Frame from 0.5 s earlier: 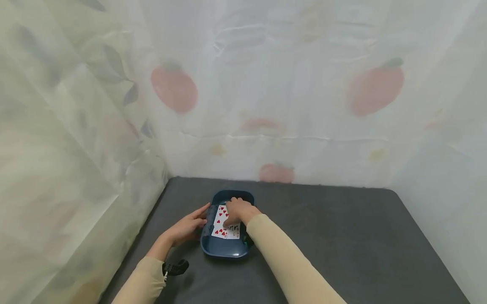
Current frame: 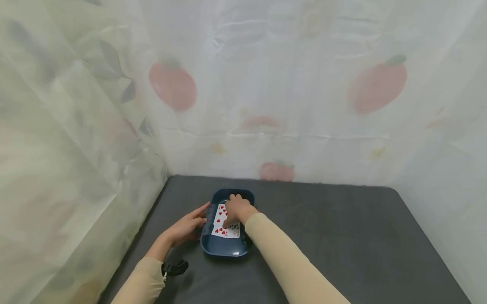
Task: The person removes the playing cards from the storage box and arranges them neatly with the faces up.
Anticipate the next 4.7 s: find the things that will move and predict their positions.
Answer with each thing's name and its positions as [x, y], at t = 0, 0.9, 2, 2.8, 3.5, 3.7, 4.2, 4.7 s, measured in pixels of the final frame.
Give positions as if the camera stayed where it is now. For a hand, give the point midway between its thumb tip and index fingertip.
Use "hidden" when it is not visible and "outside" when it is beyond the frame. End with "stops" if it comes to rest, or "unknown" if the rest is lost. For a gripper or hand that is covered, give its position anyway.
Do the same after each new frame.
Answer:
seven of hearts card: [221, 220] [221, 222] [222, 221] [223, 220] [221, 222] [221, 223] [226, 215] [245, 202]
right hand: [219, 218] [220, 223] [220, 221] [221, 222] [218, 224] [219, 223] [222, 219] [242, 202]

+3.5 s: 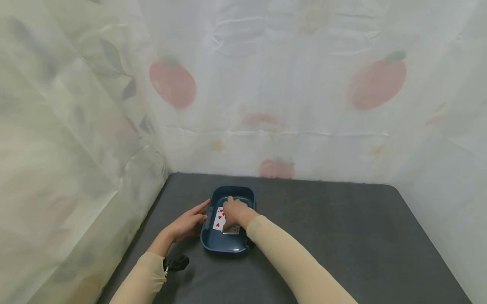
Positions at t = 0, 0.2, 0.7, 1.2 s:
seven of hearts card: [221, 219] [220, 220] [225, 212] [245, 199]
right hand: [218, 221] [219, 220] [222, 216] [242, 199]

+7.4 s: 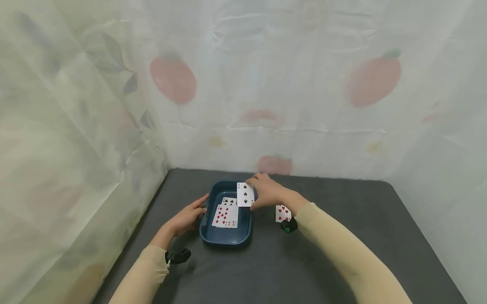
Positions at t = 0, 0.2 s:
three of spades card: [245, 194] [265, 192]
right hand: [243, 196] [262, 193]

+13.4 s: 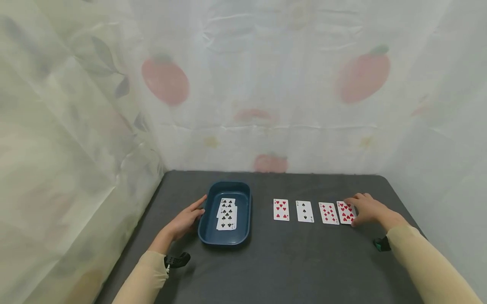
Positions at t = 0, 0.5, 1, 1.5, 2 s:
right hand: [343, 215] [350, 217] [350, 218] [349, 217] [326, 199]

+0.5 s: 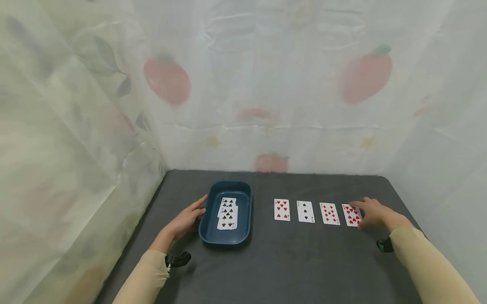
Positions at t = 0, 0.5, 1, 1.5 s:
right hand: [350, 218] [350, 218] [350, 218] [327, 199]

